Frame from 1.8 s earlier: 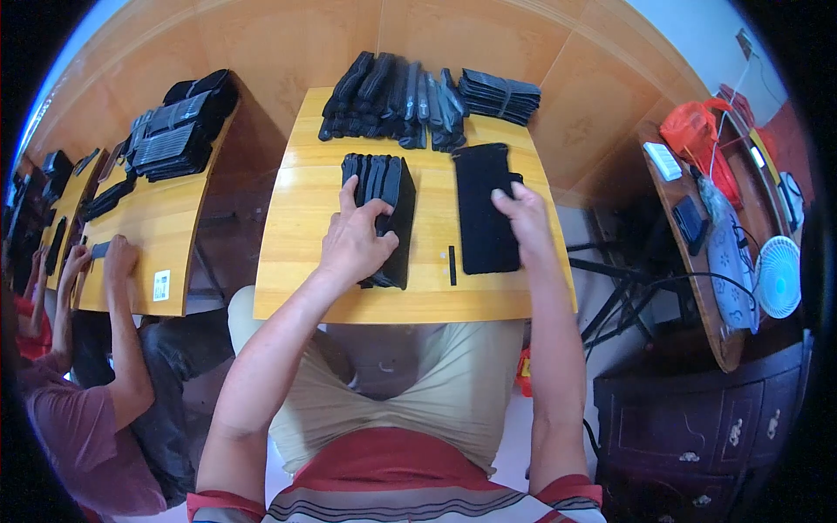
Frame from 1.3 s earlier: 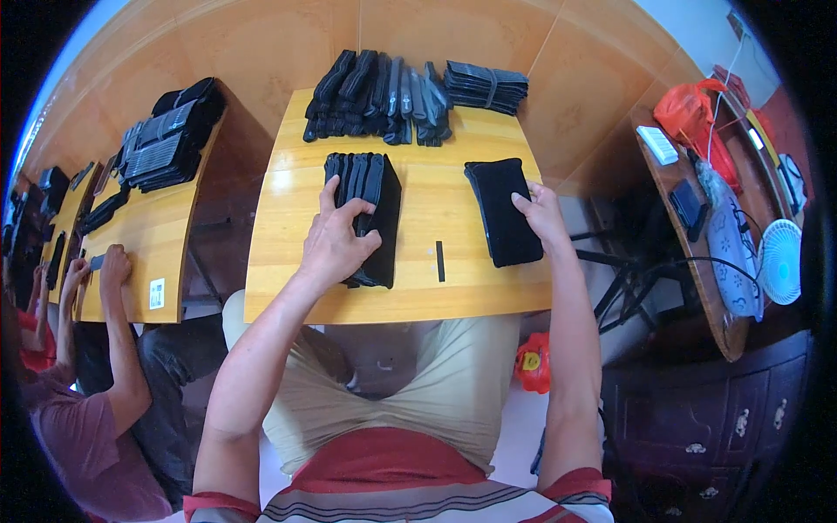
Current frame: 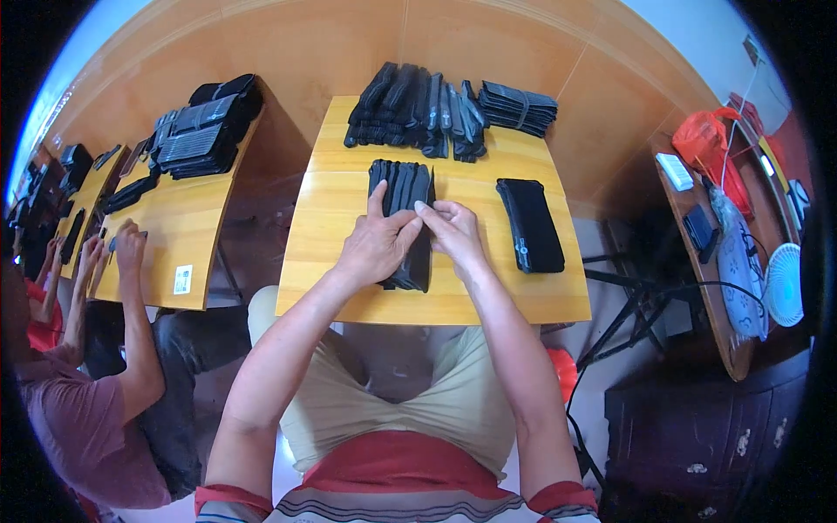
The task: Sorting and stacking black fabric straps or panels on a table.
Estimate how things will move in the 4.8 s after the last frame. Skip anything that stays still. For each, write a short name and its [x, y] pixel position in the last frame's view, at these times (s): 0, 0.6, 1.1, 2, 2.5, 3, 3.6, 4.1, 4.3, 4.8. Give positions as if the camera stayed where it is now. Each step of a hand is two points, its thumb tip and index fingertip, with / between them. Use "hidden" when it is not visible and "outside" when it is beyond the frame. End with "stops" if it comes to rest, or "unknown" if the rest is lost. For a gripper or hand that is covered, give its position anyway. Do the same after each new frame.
black fabric panel: hidden [429, 229] [439, 228] [499, 207] [541, 217] [530, 220] [536, 221] stops
left hand: [417, 228]/[412, 210] [406, 220]/[405, 203] [421, 235]/[405, 209] [406, 242]/[400, 212] [404, 240]/[399, 211] [404, 240]/[398, 212] [395, 225]/[390, 185] [399, 224]/[391, 190] [402, 226]/[397, 192] [409, 232]/[406, 220]
right hand: [419, 203]/[430, 207] [418, 210]/[430, 209] [424, 209]/[430, 211] [501, 194]/[517, 165] [552, 197]/[551, 197] [538, 207]/[549, 199] [407, 220]/[428, 207] [409, 221]/[422, 205] [415, 220]/[429, 198] [436, 217]/[436, 190]

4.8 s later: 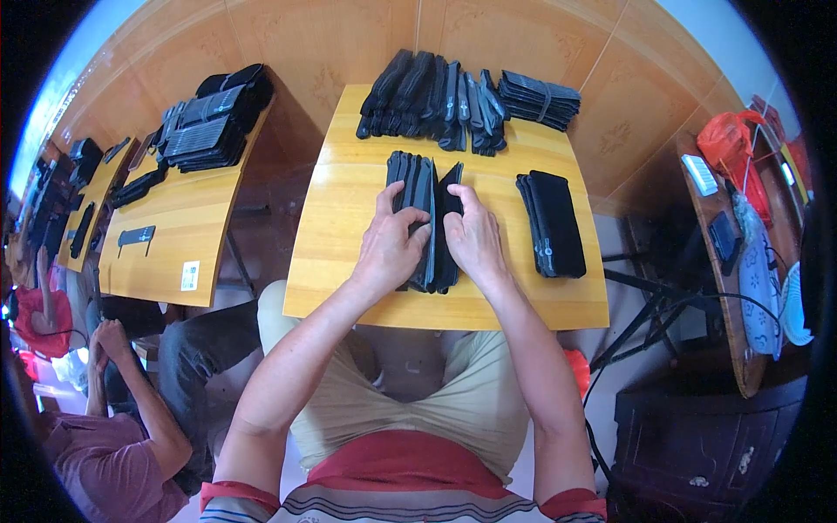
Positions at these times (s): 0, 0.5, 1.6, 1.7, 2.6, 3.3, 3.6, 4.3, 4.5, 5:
left hand: [424, 230]/[421, 218] [429, 234]/[426, 217] [437, 235]/[425, 212] [436, 235]/[426, 214] [414, 218]/[403, 187] [418, 224]/[422, 213] [418, 227]/[425, 210] [404, 209]/[392, 192] [399, 209]/[393, 190] [407, 218]/[408, 216]
right hand: [453, 215]/[453, 186] [437, 204]/[448, 231] [440, 215]/[451, 233] [442, 214]/[456, 230] [442, 219]/[453, 230] [438, 203]/[450, 230] [441, 210]/[453, 223] [418, 201]/[430, 212] stops

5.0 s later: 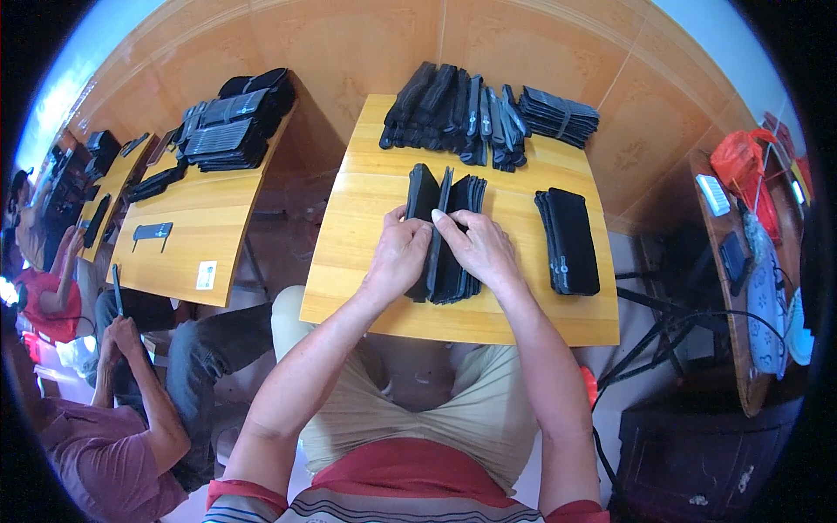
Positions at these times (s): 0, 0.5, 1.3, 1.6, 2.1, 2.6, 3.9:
left hand: [427, 230]/[428, 228] [415, 220]/[413, 206] [408, 219]/[415, 216] [415, 224]/[419, 211] [411, 237]/[425, 212] [435, 242]/[425, 213] [428, 206]/[427, 215]
right hand: [438, 216]/[453, 228] [450, 227]/[463, 230] [453, 228]/[468, 232] [455, 228]/[469, 230] [459, 229]/[476, 231] [461, 230]/[476, 234] [429, 222]/[461, 184]

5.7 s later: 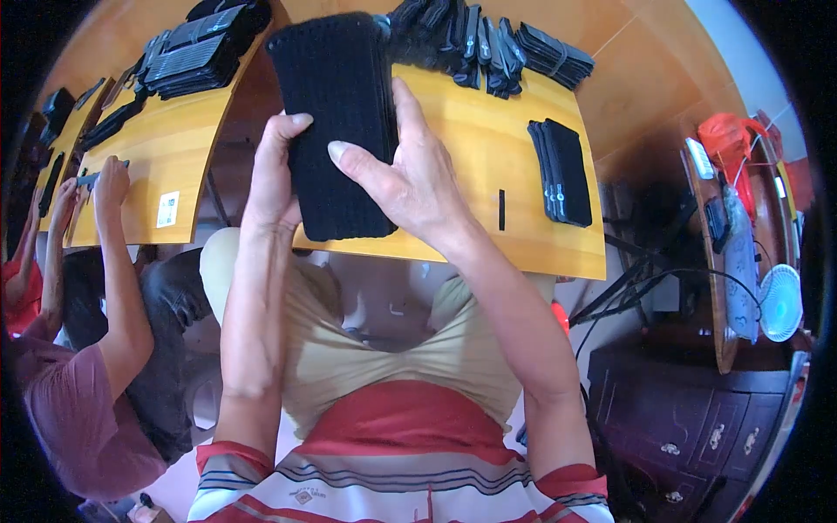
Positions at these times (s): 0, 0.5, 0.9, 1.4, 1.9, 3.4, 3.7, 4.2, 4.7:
thick stack of black fabric panels: [339, 127] [357, 139] [360, 145] [402, 149] [423, 163] [410, 171] [419, 173] [412, 172] [412, 168]
small stack of black fabric panels: [561, 173] [561, 173] [561, 173] [561, 173] [553, 172] [563, 165] [565, 171] [586, 142] [586, 144]
left hand: [302, 116]/[330, 105] [333, 122]/[370, 107] [308, 116]/[375, 112] [329, 116]/[404, 110] [388, 121]/[432, 131] [401, 136]/[414, 143] [405, 139]/[423, 148] [393, 136]/[414, 146] [398, 140]/[409, 144]
right hand: [341, 151]/[388, 87] [363, 182]/[427, 97] [437, 209]/[453, 138] [524, 238]/[496, 175] [557, 178]/[565, 177] [561, 177]/[584, 154] [563, 171]/[583, 158] [568, 161]/[588, 147] [568, 162]/[581, 147]

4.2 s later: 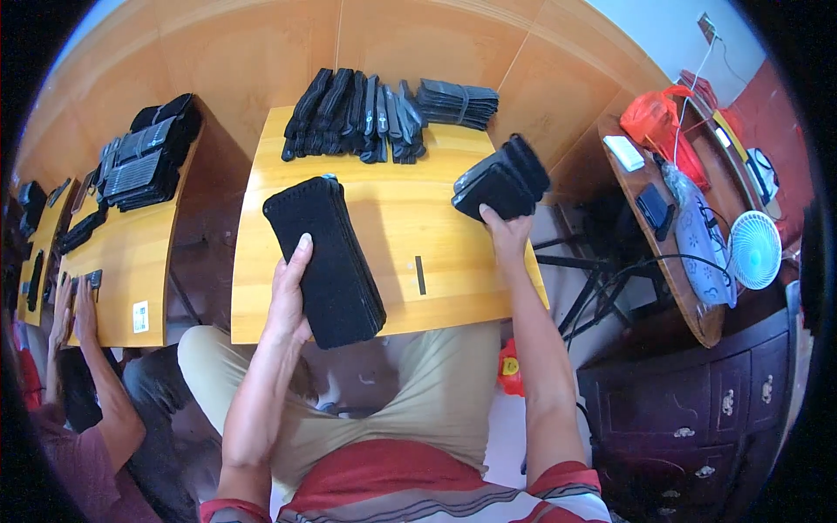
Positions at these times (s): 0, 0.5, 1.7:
thick stack of black fabric panels: [327, 261] [325, 259] [340, 240]
small stack of black fabric panels: [501, 180] [499, 183] [492, 216]
left hand: [301, 236]/[327, 237] [305, 239]/[322, 236] [330, 210]/[338, 212]
right hand: [483, 206]/[502, 185] [482, 208]/[492, 189] [489, 228]/[503, 219]

